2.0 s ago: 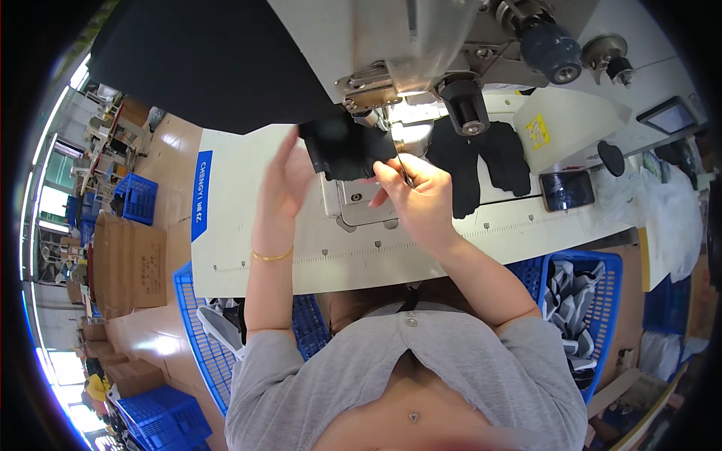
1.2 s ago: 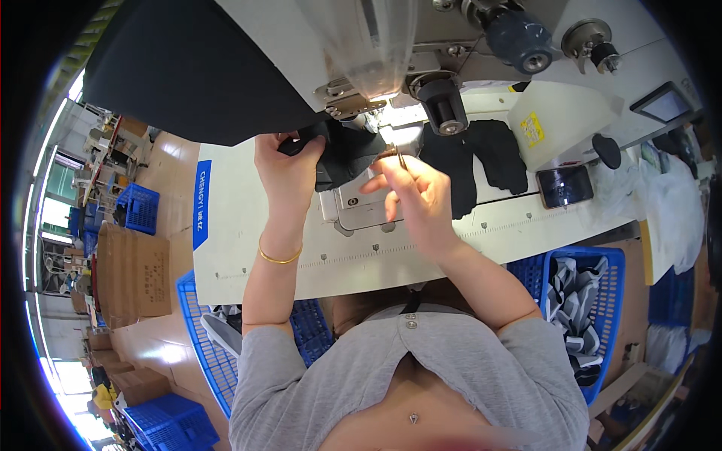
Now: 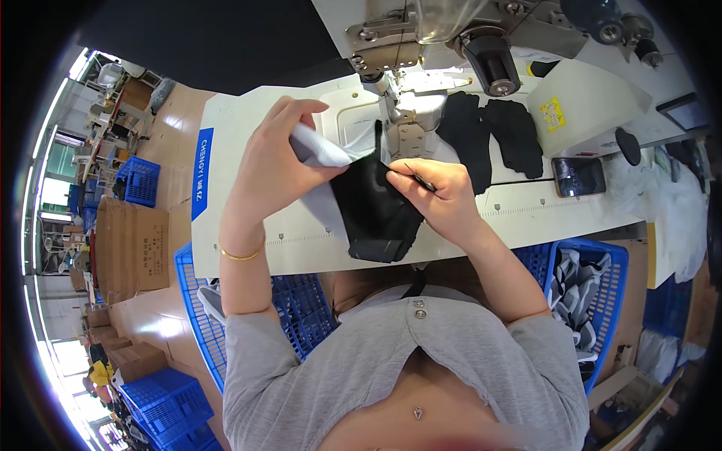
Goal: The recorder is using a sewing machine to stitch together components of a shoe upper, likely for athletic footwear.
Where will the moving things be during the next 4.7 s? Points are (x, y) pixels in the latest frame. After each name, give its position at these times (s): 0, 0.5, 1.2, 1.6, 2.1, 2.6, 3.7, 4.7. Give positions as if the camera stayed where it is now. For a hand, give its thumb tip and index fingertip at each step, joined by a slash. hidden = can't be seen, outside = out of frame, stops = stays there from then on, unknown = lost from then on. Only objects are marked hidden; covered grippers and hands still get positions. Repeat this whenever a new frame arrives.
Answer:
grey and black shoe upper: (361, 192) (354, 242) (338, 156) (362, 136) (359, 135) (353, 134) (375, 115) (344, 106)
thread snips: (420, 178) (406, 219) (406, 151) (440, 135) (440, 131) (439, 130) (421, 141) (425, 157)
left hand: (335, 178)/(332, 111) (344, 221)/(361, 186) (374, 82)/(361, 81) (369, 63)/(363, 46) (333, 53)/(328, 34) (340, 30)/(330, 12) (365, 139)/(382, 109) (393, 165)/(401, 134)
right hand: (394, 178)/(397, 168) (395, 217)/(381, 202) (378, 157)/(374, 159) (406, 130)/(399, 131) (403, 130)/(398, 128) (402, 130)/(394, 130) (389, 146)/(387, 144) (402, 151)/(391, 149)

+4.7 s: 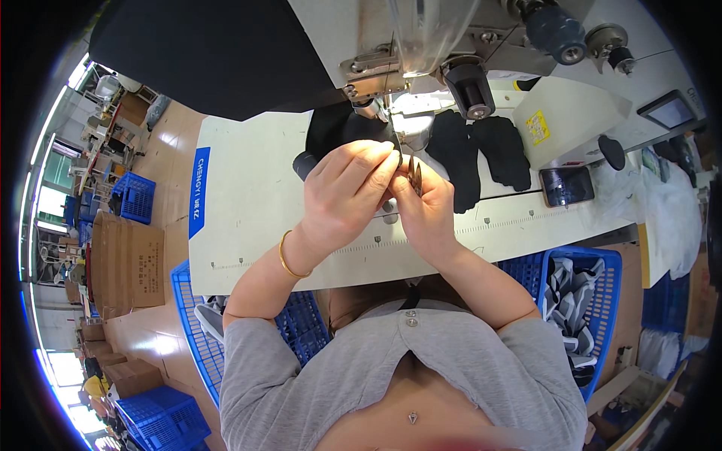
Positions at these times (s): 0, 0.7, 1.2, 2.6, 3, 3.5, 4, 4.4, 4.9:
grey and black shoe upper: (336, 130) (334, 130) (330, 121) (337, 112) (351, 124) (291, 170) (342, 267) (354, 268) (369, 259)
thread snips: (414, 176) (417, 180) (408, 160) (392, 164) (416, 187) (411, 234) (357, 191) (386, 188) (437, 186)
left hand: (384, 185)/(390, 155) (386, 180)/(390, 158) (380, 164)/(386, 141) (367, 156)/(370, 127) (347, 144)/(343, 131) (257, 138)/(261, 122) (323, 214)/(335, 204) (342, 219)/(344, 212) (364, 219)/(357, 227)
right hand: (392, 171)/(382, 170) (391, 177)/(384, 182) (382, 157)/(371, 156) (369, 170)/(364, 133) (392, 187)/(372, 177) (388, 226)/(370, 222) (346, 197)/(338, 209) (362, 212)/(373, 212) (394, 186)/(399, 175)

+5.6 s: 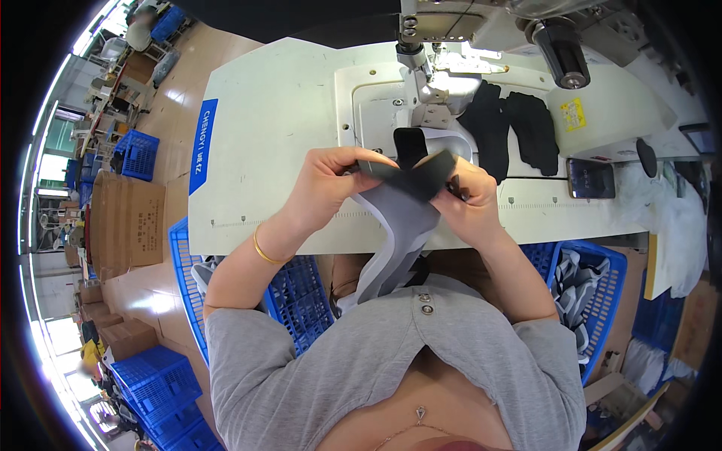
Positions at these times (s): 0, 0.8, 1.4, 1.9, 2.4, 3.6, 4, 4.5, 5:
grey and black shoe upper: (404, 209) (415, 204) (414, 208) (414, 204) (416, 202) (386, 188) (382, 167) (372, 161) (409, 156)
thread snips: (456, 188) (448, 202) (451, 193) (448, 195) (453, 200) (473, 158) (485, 125) (474, 128) (472, 136)
left hand: (376, 173)/(390, 163) (400, 182)/(387, 177) (388, 190)/(390, 177) (394, 188)/(391, 179) (395, 184)/(390, 181) (399, 106)/(397, 102) (406, 74)/(413, 64) (401, 73)/(404, 65) (406, 141)/(422, 108)
right hand: (420, 189)/(415, 182) (424, 195)/(423, 187) (417, 198)/(418, 183) (416, 199)/(419, 184) (418, 199)/(422, 185) (436, 157)/(433, 155) (446, 123)/(438, 121) (440, 123)/(431, 128) (441, 127)/(427, 123)

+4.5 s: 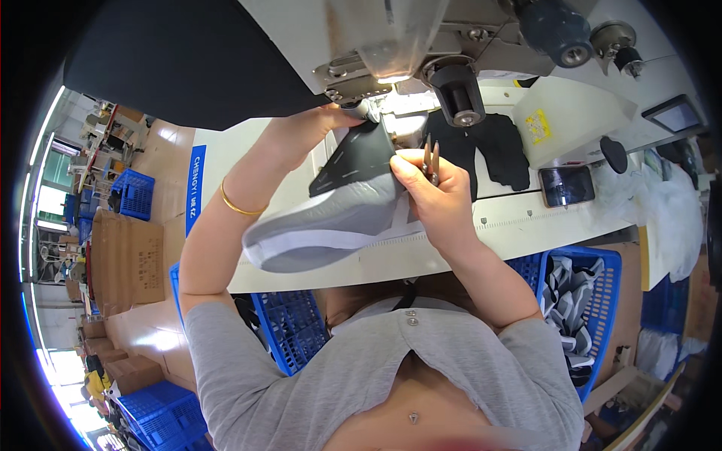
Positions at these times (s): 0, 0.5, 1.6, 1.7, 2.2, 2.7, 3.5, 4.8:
grey and black shoe upper: (341, 203) (371, 197) (366, 199) (373, 201) (287, 198) (284, 185) (365, 186) (357, 174)
thread snips: (431, 161) (429, 169) (422, 178) (419, 179) (422, 182) (423, 154) (422, 168) (421, 152)
left hand: (360, 118)/(364, 109) (367, 183)/(376, 152) (377, 172)/(386, 156) (375, 176)/(382, 157) (376, 178)/(381, 160) (376, 161)/(380, 139) (370, 151)/(376, 134) (368, 153)/(374, 134)
right hand: (398, 162)/(391, 167) (398, 166)/(387, 163) (397, 176)/(388, 173) (392, 178)/(384, 175) (391, 179)/(382, 174) (392, 159)/(382, 159) (393, 165)/(385, 164) (394, 154)/(388, 155)

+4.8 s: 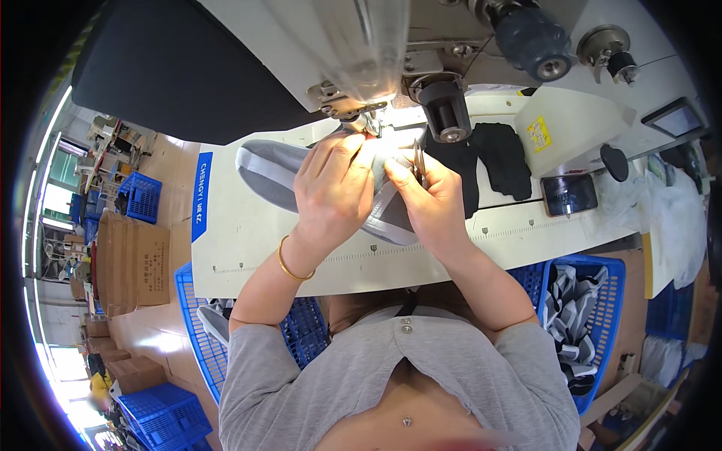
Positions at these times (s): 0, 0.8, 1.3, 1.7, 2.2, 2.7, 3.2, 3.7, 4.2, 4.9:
grey and black shoe upper: (355, 186) (343, 177) (312, 242) (342, 269) (352, 266) (351, 264) (345, 266) (347, 269) (349, 269) (353, 258)
thread snips: (419, 163) (403, 189) (373, 248) (407, 219) (414, 230) (412, 221) (425, 243) (423, 238) (406, 253) (402, 267)
left hand: (366, 165)/(371, 146) (349, 208)/(338, 189) (279, 223)/(285, 207) (375, 257)/(380, 232) (368, 237)/(374, 238) (369, 229)/(373, 237) (358, 220)/(369, 232) (373, 252)/(366, 247) (369, 258)/(365, 250) (370, 238)/(362, 260)
right hand: (392, 166)/(386, 167) (378, 194)/(386, 185) (374, 279)/(362, 254) (395, 242)/(390, 234) (394, 246)/(395, 237) (387, 238)/(390, 238) (405, 248)/(389, 246) (394, 250)/(389, 240) (397, 259)/(393, 246) (407, 262)/(396, 251)

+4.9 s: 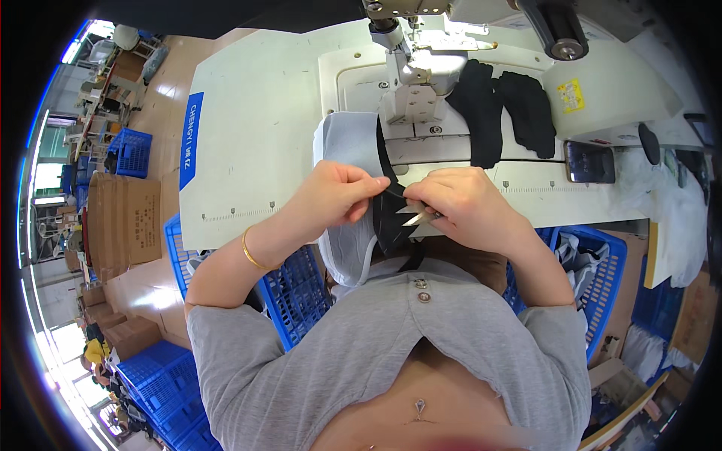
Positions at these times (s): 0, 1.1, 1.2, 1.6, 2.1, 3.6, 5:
grey and black shoe upper: (363, 201) (366, 204) (362, 199) (335, 117) (343, 98) (330, 67) (331, 64)
thread snips: (420, 214) (432, 208) (434, 200) (449, 121) (461, 102) (454, 101) (450, 111)
left hand: (385, 179)/(374, 204) (381, 189)/(377, 182) (378, 178)/(372, 172) (387, 68)/(391, 70) (362, 59)/(380, 64) (368, 103)/(389, 78) (394, 101)/(413, 80)
right hand: (426, 209)/(416, 196) (432, 210)/(425, 196) (429, 203)/(422, 185) (416, 116)/(416, 119) (425, 91)/(423, 101) (416, 94)/(409, 96) (416, 110)/(409, 94)

